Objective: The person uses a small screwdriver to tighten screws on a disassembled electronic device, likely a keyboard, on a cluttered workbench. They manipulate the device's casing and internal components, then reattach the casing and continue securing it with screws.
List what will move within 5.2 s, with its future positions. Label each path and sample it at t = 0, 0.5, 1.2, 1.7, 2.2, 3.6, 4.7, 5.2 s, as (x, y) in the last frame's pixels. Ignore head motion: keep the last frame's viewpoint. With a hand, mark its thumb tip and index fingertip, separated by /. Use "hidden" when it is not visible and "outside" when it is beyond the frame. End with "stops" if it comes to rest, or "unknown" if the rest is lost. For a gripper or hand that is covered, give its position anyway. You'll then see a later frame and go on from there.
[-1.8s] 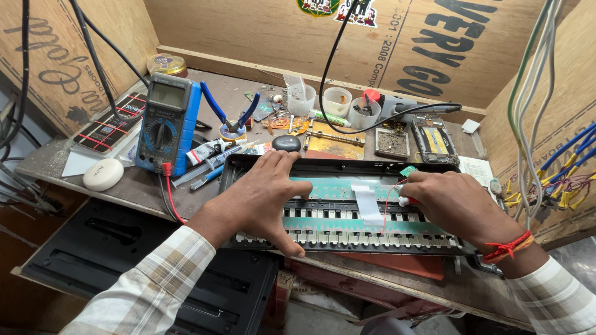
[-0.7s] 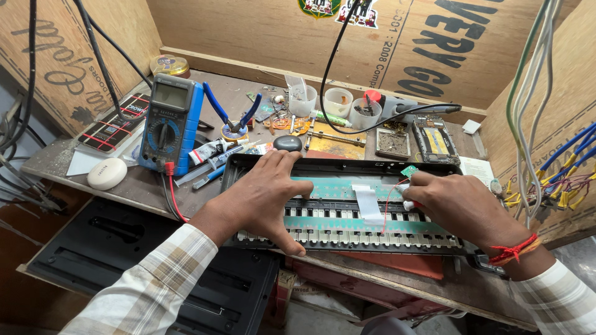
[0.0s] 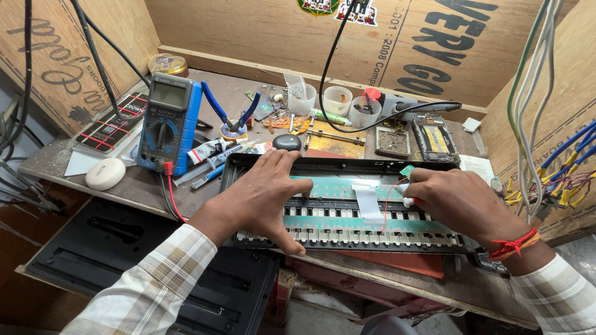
small red and white screwdriver: (413, 201) (411, 201) (408, 202) (411, 198) (414, 199) (445, 158) (430, 169) (428, 171)
right hand: (413, 202)/(408, 197) (412, 204)/(411, 198) (410, 200)/(414, 196) (415, 198)/(416, 195) (413, 204)/(403, 192) (452, 146)/(444, 131) (436, 154)/(436, 143) (433, 159)/(434, 143)

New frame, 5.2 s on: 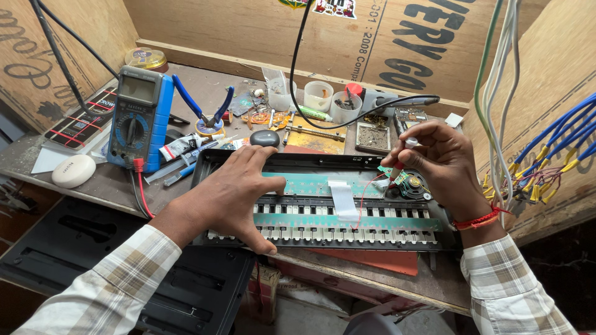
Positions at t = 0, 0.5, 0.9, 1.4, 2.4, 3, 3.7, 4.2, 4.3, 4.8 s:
right hand: (402, 154)/(403, 138) (405, 161)/(401, 144) (395, 163)/(401, 148) (392, 163)/(395, 151) (400, 165)/(414, 154) (400, 168)/(416, 154) (398, 169)/(419, 152) (395, 173)/(414, 151) (402, 166)/(420, 154) (395, 165)/(417, 149)

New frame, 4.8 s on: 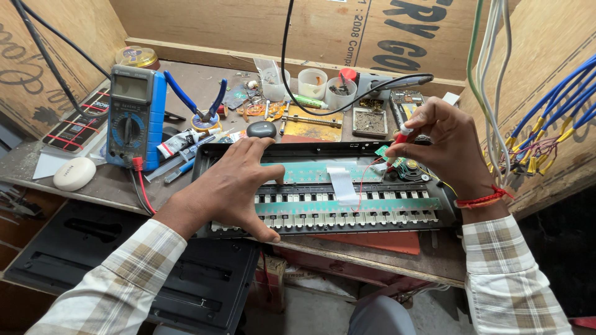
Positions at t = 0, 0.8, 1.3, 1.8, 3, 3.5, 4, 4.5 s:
small red and white screwdriver: (396, 149) (395, 151) (393, 150) (396, 148) (394, 151) (394, 147) (403, 138) (400, 140)
right hand: (392, 146)/(413, 129) (395, 148)/(412, 135) (397, 145)/(409, 132) (389, 148)/(410, 132) (391, 151)/(413, 134) (388, 144)/(411, 130) (396, 127)/(419, 114) (395, 127)/(415, 116)

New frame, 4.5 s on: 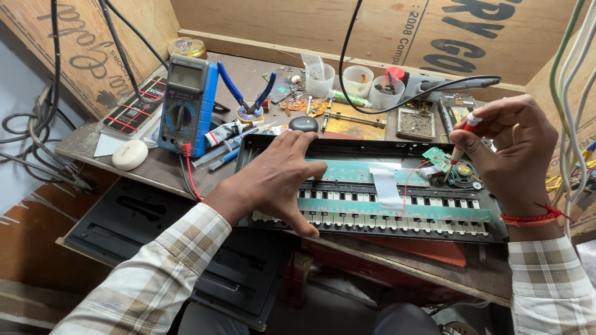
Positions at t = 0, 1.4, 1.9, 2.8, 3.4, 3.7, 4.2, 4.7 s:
small red and white screwdriver: (461, 144) (261, 280) (255, 270) (264, 292) (339, 165) (338, 164) (330, 161) (328, 161)
right hand: (456, 131)/(481, 121) (241, 291)/(236, 290) (230, 293)/(236, 290) (263, 301)/(248, 292) (329, 175)/(324, 169) (328, 179)/(328, 169) (326, 182)/(330, 167) (327, 181)/(333, 168)

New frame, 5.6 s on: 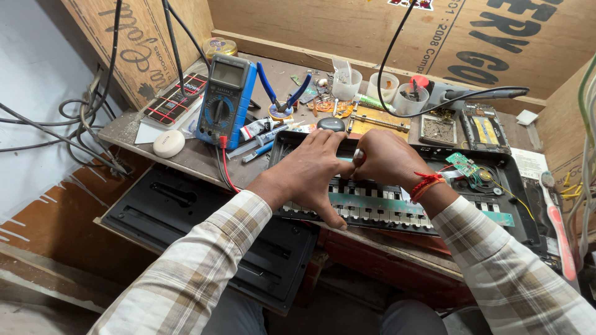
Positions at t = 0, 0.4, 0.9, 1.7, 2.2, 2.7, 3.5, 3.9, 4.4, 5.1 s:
small red and white screwdriver: (358, 158) (364, 160) (385, 140) (371, 148) (370, 151) (369, 154) (369, 152) stops
right hand: (354, 178)/(364, 168) (352, 179)/(362, 168) (384, 134)/(357, 119) (377, 137)/(387, 129) (369, 149)/(381, 135) (369, 153)/(383, 141) (362, 161)/(379, 143) (365, 158)/(380, 142) stops

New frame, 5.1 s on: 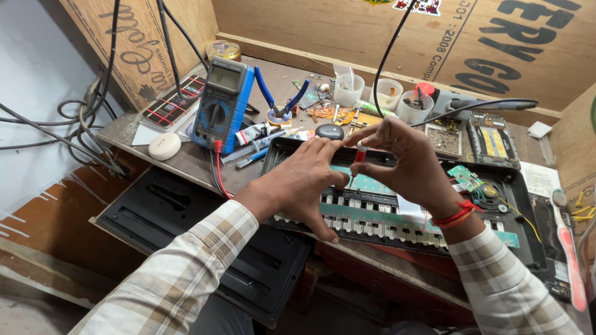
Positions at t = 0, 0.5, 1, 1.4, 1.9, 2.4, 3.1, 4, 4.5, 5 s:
small red and white screwdriver: (358, 161) (356, 164) (356, 163) (358, 163) (282, 266) (241, 290) (357, 154) (328, 170) (327, 175) (330, 167)
left hand: (329, 244)/(338, 187) (330, 242)/(341, 183) (313, 249)/(324, 177) (301, 239)/(319, 176) (296, 240)/(314, 183) (290, 244)/(310, 185) (299, 242)/(308, 164) stops
right hand: (356, 168)/(374, 150) (356, 166)/(373, 154) (354, 165)/(374, 153) (358, 160)/(377, 147) (286, 274)/(274, 271) (247, 288)/(246, 285) (332, 166)/(328, 159) (322, 181)/(318, 172) (328, 186)/(321, 179) (324, 180)/(320, 171)

